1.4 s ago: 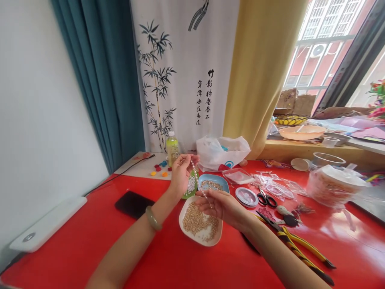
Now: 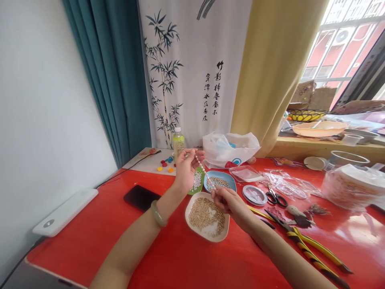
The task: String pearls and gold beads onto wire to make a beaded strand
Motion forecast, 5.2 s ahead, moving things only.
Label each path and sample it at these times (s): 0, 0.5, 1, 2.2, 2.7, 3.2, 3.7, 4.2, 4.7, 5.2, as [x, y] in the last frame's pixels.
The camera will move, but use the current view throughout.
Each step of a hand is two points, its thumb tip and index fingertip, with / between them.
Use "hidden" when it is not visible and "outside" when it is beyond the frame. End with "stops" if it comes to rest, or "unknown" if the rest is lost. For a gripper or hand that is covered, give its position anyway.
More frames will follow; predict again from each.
pearl and gold bead strand: [205, 173] [206, 171] [210, 174] [214, 175] [215, 175] [216, 176] [218, 177] [219, 178] [221, 179] [223, 179]
left hand: [195, 150]/[195, 152] [195, 151]/[195, 152] [200, 154]/[200, 156] [204, 156]/[203, 159] [207, 157]/[205, 160] [211, 160]/[208, 163] [214, 161]/[211, 165] [216, 163]/[213, 167] [217, 166]/[214, 169] [222, 167]/[218, 172]
right hand: [215, 190]/[215, 199] [220, 188]/[216, 197] [222, 193]/[223, 197] [224, 190]/[229, 198] [224, 190]/[226, 198] [225, 188]/[225, 195] [226, 189]/[224, 195] [227, 187]/[223, 193] [227, 186]/[224, 192] [227, 188]/[227, 192]

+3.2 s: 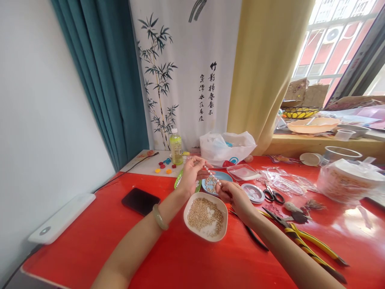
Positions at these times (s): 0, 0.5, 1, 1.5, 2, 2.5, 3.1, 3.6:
pearl and gold bead strand: [212, 176] [214, 177] [215, 178] [217, 178] [219, 178] stops
left hand: [207, 160]/[204, 163] [209, 161]/[207, 165] [212, 163]/[209, 167] [213, 165]/[210, 169] [217, 167]/[214, 171] [219, 169]/[217, 174] [222, 171]/[220, 177] [222, 172]/[219, 176]

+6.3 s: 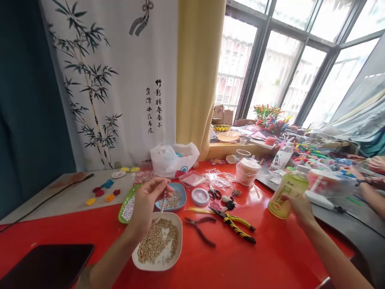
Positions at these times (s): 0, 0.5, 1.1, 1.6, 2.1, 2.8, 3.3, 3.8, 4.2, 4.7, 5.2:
pearl and gold bead strand: [163, 203] [161, 208] [165, 205] [167, 199] [151, 194] [146, 203] [149, 202] [151, 201] [153, 201] stops
left hand: [167, 181]/[167, 182] [167, 183]/[167, 184] [168, 185]/[170, 186] [166, 183]/[167, 183] [139, 170]/[139, 173] [132, 173]/[129, 176] [135, 173]/[132, 176] [141, 173]/[138, 176] [143, 174]/[139, 177] [145, 174]/[142, 178] [147, 175]/[144, 178]

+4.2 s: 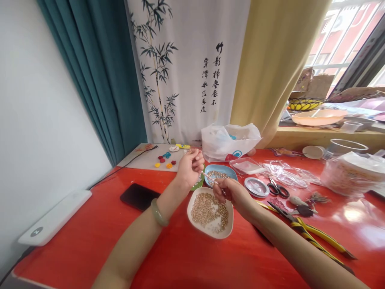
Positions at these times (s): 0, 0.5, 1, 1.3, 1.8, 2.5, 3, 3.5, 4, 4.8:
pearl and gold bead strand: [209, 177] [211, 178] [212, 178] [212, 178] [212, 179] [212, 178] [215, 182] [226, 188] [239, 196] [207, 169]
left hand: [199, 151]/[197, 153] [201, 151]/[199, 154] [203, 152]/[202, 154] [204, 152]/[203, 155] [206, 152]/[205, 156] [207, 153]/[206, 156] [211, 151]/[210, 154] [231, 164]/[230, 168] [247, 179]/[244, 182] [194, 143]/[196, 143]
right hand: [219, 187]/[224, 194] [221, 187]/[225, 193] [220, 183]/[223, 193] [221, 185]/[225, 193] [219, 183]/[218, 192] [222, 189]/[224, 194] [219, 178]/[210, 188] [238, 164]/[229, 160] [251, 162]/[248, 169] [218, 179]/[210, 186]

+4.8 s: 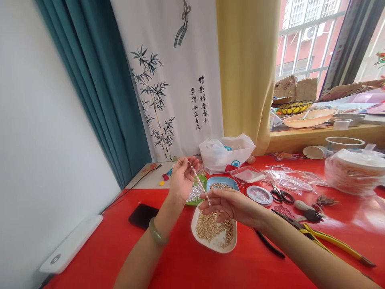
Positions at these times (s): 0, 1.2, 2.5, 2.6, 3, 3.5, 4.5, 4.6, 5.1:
left hand: [187, 160]/[188, 160] [176, 157]/[175, 156] [185, 160]/[185, 160] [186, 161]/[186, 161] [185, 161]/[185, 160] [188, 161]/[188, 161] [191, 162]/[191, 164] [193, 162]/[192, 164] [195, 164]/[195, 166]
right hand: [211, 190]/[205, 198] [208, 196]/[204, 201] [216, 199]/[214, 205] [216, 200]/[216, 206] [216, 193]/[217, 204] [218, 197]/[220, 206] [220, 193]/[228, 205] [221, 193]/[227, 205] [219, 191]/[226, 203]

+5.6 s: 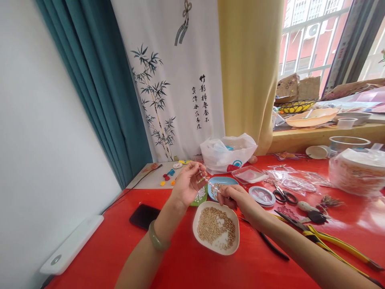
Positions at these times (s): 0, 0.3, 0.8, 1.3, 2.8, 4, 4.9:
pearl and gold bead strand: [209, 182] [211, 184] [212, 184] [213, 185] [219, 185] stops
left hand: [199, 164]/[198, 166] [201, 166]/[200, 167] [203, 167]/[201, 169] [206, 168]/[204, 171] [213, 172]/[211, 176] [216, 174]/[213, 177] [219, 176]/[215, 179]
right hand: [222, 192]/[224, 205] [222, 195]/[226, 203] [222, 195]/[225, 201] [224, 194]/[226, 201] [223, 186]/[223, 196] [221, 186]/[225, 201] [223, 185]/[229, 200]

